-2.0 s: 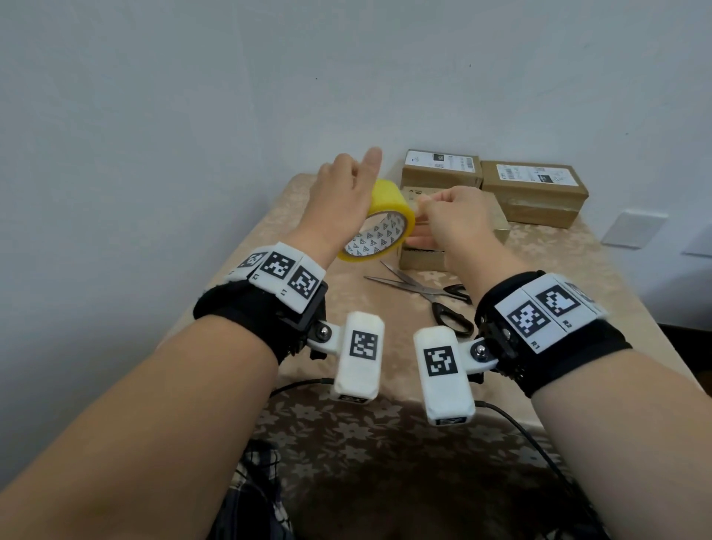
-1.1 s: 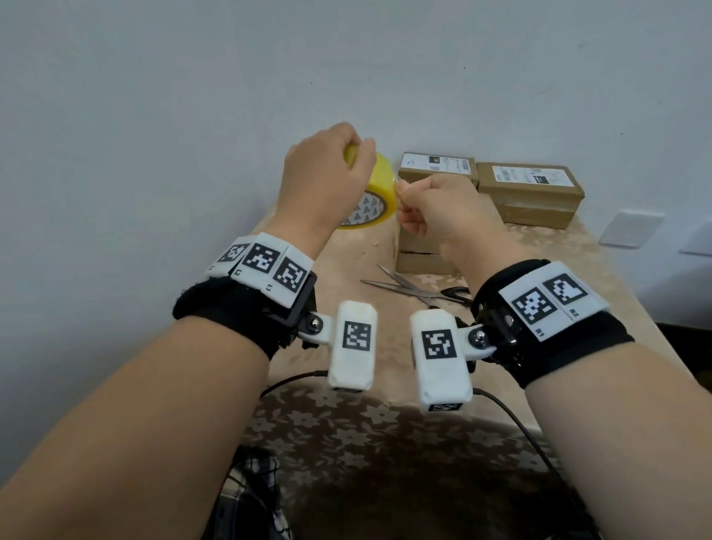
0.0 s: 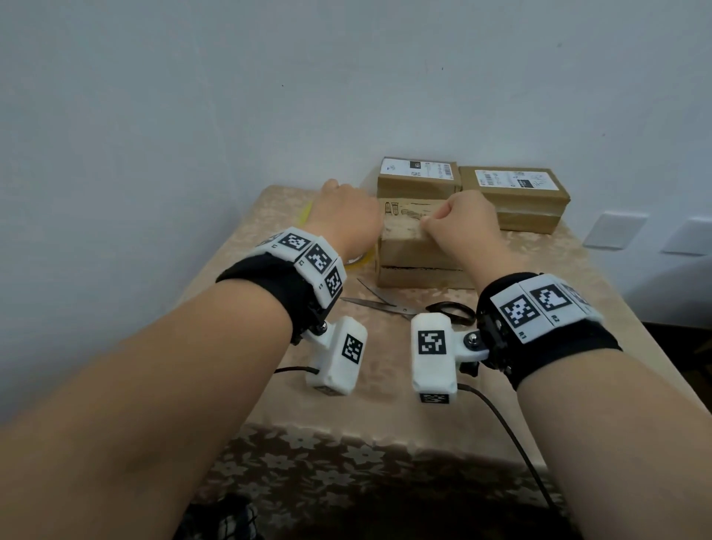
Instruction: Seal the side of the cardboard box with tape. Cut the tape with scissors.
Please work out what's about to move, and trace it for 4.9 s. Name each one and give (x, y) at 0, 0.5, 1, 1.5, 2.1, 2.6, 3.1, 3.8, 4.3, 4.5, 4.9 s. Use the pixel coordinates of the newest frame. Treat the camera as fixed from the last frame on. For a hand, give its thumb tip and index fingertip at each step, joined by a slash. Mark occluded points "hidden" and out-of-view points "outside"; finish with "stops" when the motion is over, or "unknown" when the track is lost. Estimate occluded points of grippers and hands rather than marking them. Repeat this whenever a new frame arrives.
yellow tape roll: (338, 235) (344, 251) (348, 249) (347, 247) (361, 247) (360, 244) (352, 251) (356, 256) (342, 268) (343, 264) (351, 258)
cardboard box with printed markings: (428, 243) (428, 243) (428, 243) (438, 247) (449, 243) (446, 245) (442, 242) (443, 240) (440, 245) (439, 243) (466, 248)
left hand: (371, 207)/(361, 223) (375, 215)/(364, 228) (380, 239)/(367, 215) (388, 246)/(378, 216) (390, 247)/(383, 211) (387, 243)/(385, 208) (377, 243)/(379, 223) (384, 245)/(394, 219) (373, 260)/(378, 232) (368, 250)/(369, 214) (364, 249)/(362, 218)
right hand: (426, 220)/(432, 226) (429, 257)/(428, 213) (390, 244)/(391, 210) (395, 237)/(394, 219) (413, 232)/(413, 214) (410, 227)/(411, 213) (398, 226)/(401, 208) (406, 229)/(408, 203) (405, 230)/(410, 206) (403, 227)/(409, 206) (432, 293)/(430, 293)

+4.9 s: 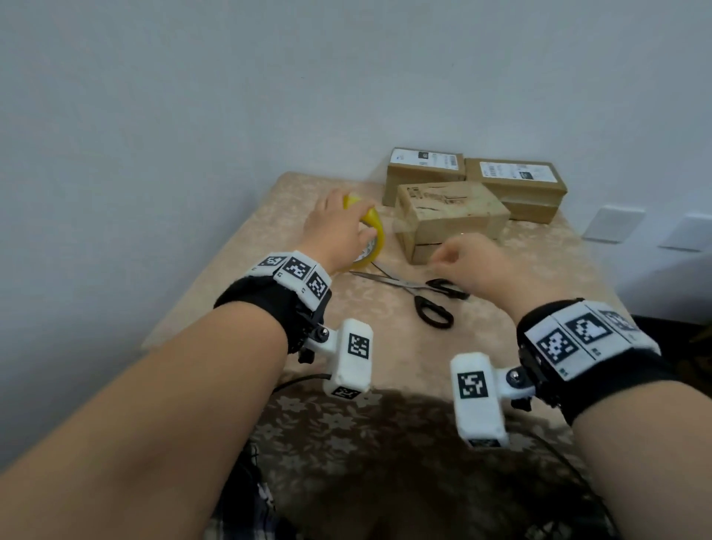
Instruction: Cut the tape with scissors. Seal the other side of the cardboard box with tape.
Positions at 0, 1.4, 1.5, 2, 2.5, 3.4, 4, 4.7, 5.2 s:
yellow tape roll: (360, 235) (359, 240) (360, 241) (360, 242) (360, 243) (348, 246) (329, 237) (335, 238) (354, 243)
black-handled scissors: (407, 286) (414, 258) (414, 255) (417, 257) (418, 258) (427, 277) (405, 278) stops
cardboard box with printed markings: (448, 220) (448, 220) (448, 220) (448, 220) (448, 220) (448, 220) (448, 220) (418, 214) (425, 213)
left hand: (372, 227)/(372, 200) (384, 202)/(371, 202) (385, 205)/(374, 201) (384, 214)/(375, 220) (384, 213)/(381, 219) (372, 213)/(368, 222) (342, 194)/(342, 202) (353, 196)/(355, 205) (373, 196)/(371, 204)
right hand: (431, 267)/(430, 268) (389, 237)/(402, 273) (388, 234)/(399, 273) (386, 242)/(405, 277) (385, 245)/(413, 280) (423, 298)/(448, 304) (422, 217)/(428, 214) (381, 219)/(403, 189) (439, 197)/(472, 188)

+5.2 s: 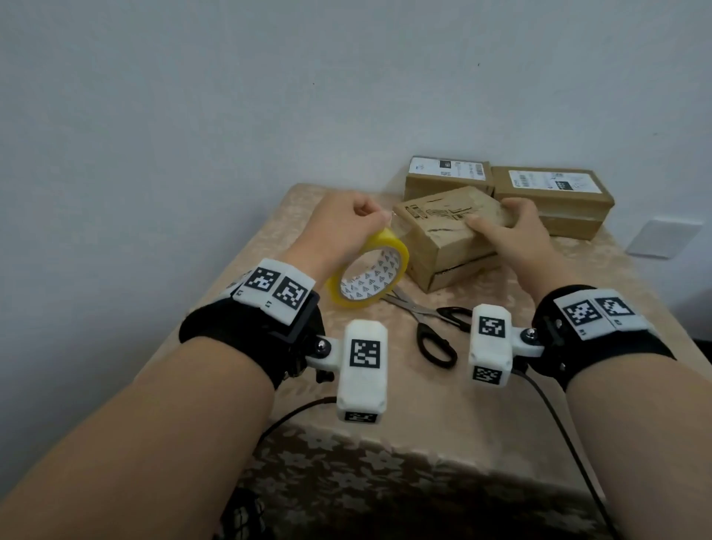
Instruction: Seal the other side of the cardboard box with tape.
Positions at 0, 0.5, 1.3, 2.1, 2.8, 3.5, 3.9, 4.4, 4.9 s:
yellow tape roll: (368, 269) (421, 284) (418, 249) (394, 271) (403, 279) (393, 277) (384, 285) (395, 271) (395, 266)
cardboard box with printed markings: (453, 236) (493, 264) (497, 273) (497, 273) (497, 273) (490, 276) (494, 268) (497, 266) (521, 271)
left hand: (390, 215)/(389, 225) (446, 230)/(446, 239) (443, 217)/(441, 187) (439, 248)/(419, 237) (446, 253)/(432, 242) (423, 261)/(416, 242) (419, 269)/(415, 248) (418, 260)/(419, 223) (418, 247)/(420, 216)
right hand: (466, 215)/(503, 202) (505, 251)/(537, 267) (445, 194)/(454, 221) (472, 194)/(482, 206) (460, 216)/(456, 198) (445, 232)/(448, 223) (428, 241)/(464, 213) (441, 231)/(469, 205) (450, 265)/(443, 265)

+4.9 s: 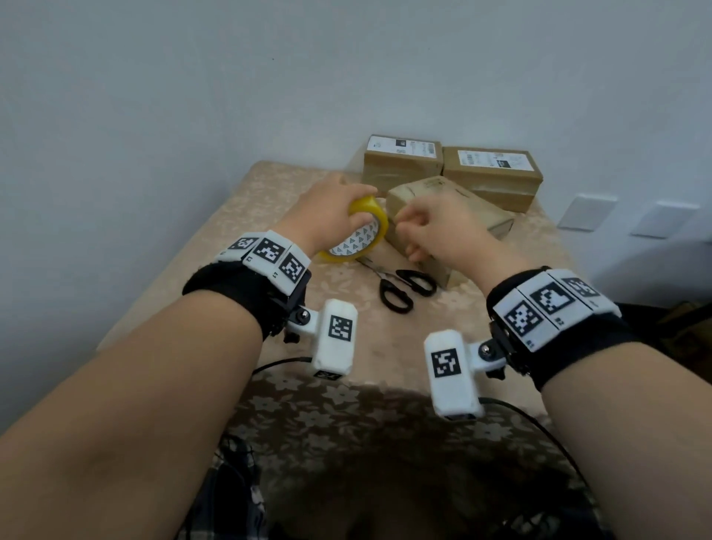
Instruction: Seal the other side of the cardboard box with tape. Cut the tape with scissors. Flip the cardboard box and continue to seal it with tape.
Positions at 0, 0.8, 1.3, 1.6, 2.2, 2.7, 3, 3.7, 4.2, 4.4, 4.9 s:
yellow tape roll: (353, 232) (341, 230) (332, 235) (328, 234) (318, 259) (314, 253) (314, 256) (321, 233) (321, 236) (307, 235) (310, 240)
black-handled scissors: (386, 276) (432, 283) (412, 270) (392, 254) (383, 271) (392, 259) (408, 237) (388, 278) stops
cardboard box with printed markings: (448, 226) (448, 226) (448, 226) (448, 226) (448, 226) (448, 226) (423, 191) (399, 209) stops
left hand: (372, 214)/(374, 186) (359, 208)/(364, 188) (356, 217)/(362, 200) (350, 222)/(353, 202) (352, 222)/(339, 233) (334, 223)/(335, 248) (340, 222)/(332, 238) (328, 214)/(345, 214) (335, 222)/(340, 207) (321, 222)/(323, 211) (325, 209)/(319, 223)
right hand: (399, 228)/(394, 228) (431, 297)/(464, 301) (393, 257)/(409, 295) (375, 238)/(386, 272) (362, 260)/(375, 280) (371, 257)/(385, 271) (387, 232)/(395, 251) (386, 220)/(395, 240) (343, 200)/(346, 211) (336, 199)/(340, 208) (344, 209)/(371, 163)

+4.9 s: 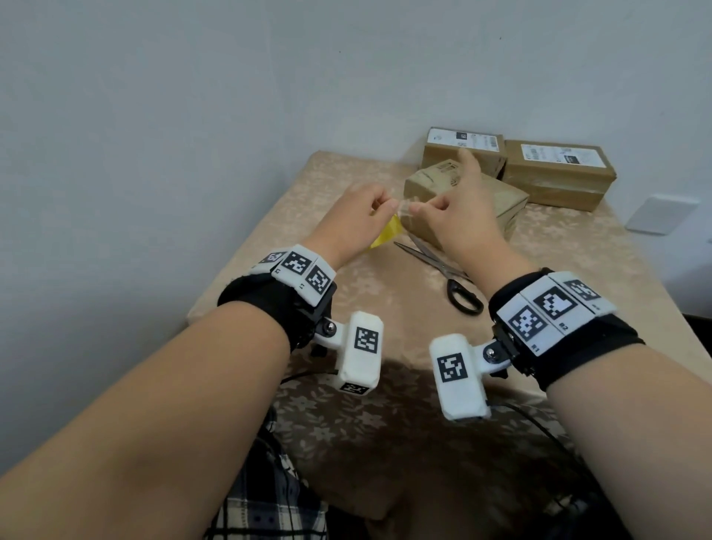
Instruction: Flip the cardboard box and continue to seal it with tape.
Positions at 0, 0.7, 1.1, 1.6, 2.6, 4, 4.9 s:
yellow tape roll: (376, 230) (372, 224) (376, 229) (379, 229) (315, 236) stops
cardboard box with printed markings: (464, 204) (464, 204) (464, 204) (464, 204) (480, 218) (427, 181) (450, 214)
left hand: (393, 201)/(385, 214) (385, 208)/(383, 209) (392, 212)/(390, 214) (393, 216)/(395, 209) (453, 230)/(455, 195) (406, 222)/(384, 143) (418, 227)/(406, 169)
right hand: (413, 202)/(441, 157) (427, 195)/(426, 202) (403, 198)/(401, 192) (405, 204)/(405, 212) (497, 236)/(487, 193) (437, 261)/(458, 222) (457, 190)/(449, 171)

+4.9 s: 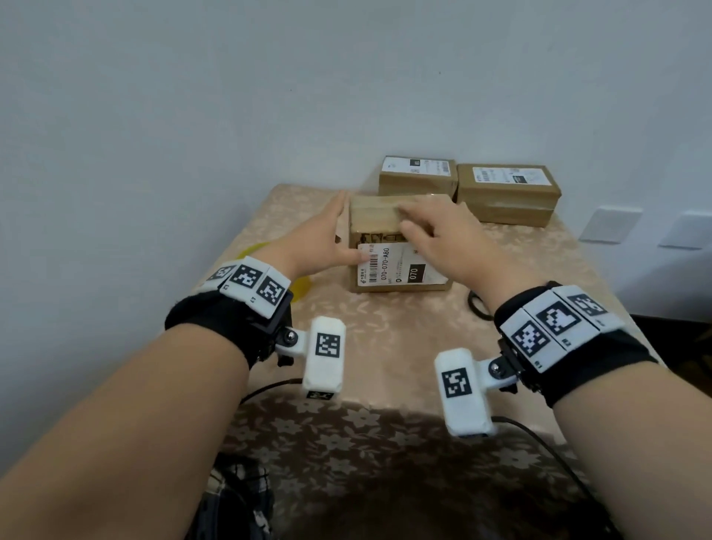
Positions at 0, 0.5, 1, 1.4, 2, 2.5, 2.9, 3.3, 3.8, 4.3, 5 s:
yellow tape roll: (273, 273) (273, 273) (273, 273) (270, 274) (347, 146) (378, 151) (377, 163) (378, 171) (404, 126) (416, 173) (405, 187)
left hand: (371, 257)/(356, 200) (310, 266)/(314, 267) (308, 254)/(310, 257) (323, 257)/(308, 239) (343, 149)/(321, 99) (343, 151)/(337, 138) (339, 162)/(338, 163) (336, 164)/(335, 162) (359, 103)/(352, 114) (330, 181)/(334, 185) (334, 213)/(341, 216)
right hand: (404, 219)/(397, 200) (388, 220)/(385, 201) (389, 224)/(385, 201) (388, 222)/(387, 195) (343, 187)/(350, 161) (374, 184)/(373, 182) (380, 186)/(370, 181) (381, 167)/(375, 161) (381, 74)/(429, 113) (368, 147)/(402, 138) (365, 152)/(388, 157)

